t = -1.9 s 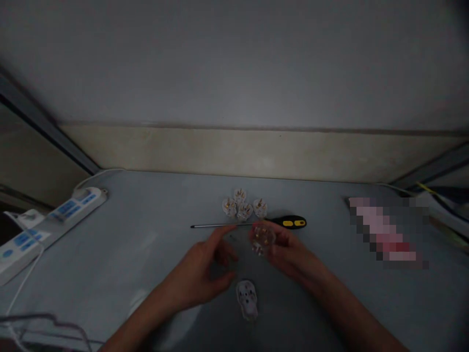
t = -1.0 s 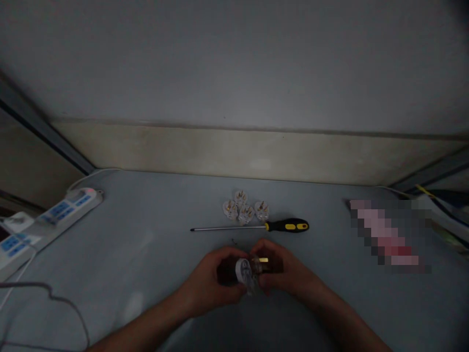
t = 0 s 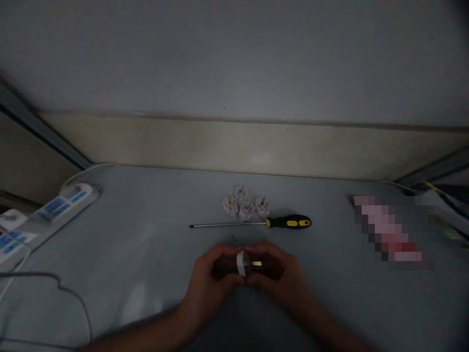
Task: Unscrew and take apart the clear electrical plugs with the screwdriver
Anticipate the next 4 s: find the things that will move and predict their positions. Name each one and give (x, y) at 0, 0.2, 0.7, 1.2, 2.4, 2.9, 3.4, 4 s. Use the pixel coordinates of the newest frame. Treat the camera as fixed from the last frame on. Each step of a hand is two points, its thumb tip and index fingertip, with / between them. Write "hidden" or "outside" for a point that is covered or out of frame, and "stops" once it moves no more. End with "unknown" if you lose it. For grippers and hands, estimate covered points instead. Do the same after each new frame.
clear plug half with brass prongs: (248, 264) (252, 261) hidden hidden (254, 281) (243, 263) (241, 275) (244, 278)
whitish plug back cover: (241, 264) (244, 260) (251, 272) (250, 271) (251, 271) hidden hidden hidden
left hand: (246, 280)/(244, 254) (253, 277)/(251, 251) (255, 267)/(257, 266) (252, 268)/(257, 269) (255, 278)/(259, 285) (241, 263)/(249, 256) (240, 264)/(245, 264) (232, 247)/(242, 243)
right hand: (242, 279)/(245, 257) (244, 272)/(250, 258) (255, 291)/(251, 259) (244, 285)/(231, 280) (252, 270)/(263, 284) (266, 244)/(268, 256) (306, 221)/(300, 228) (300, 236)/(291, 215)

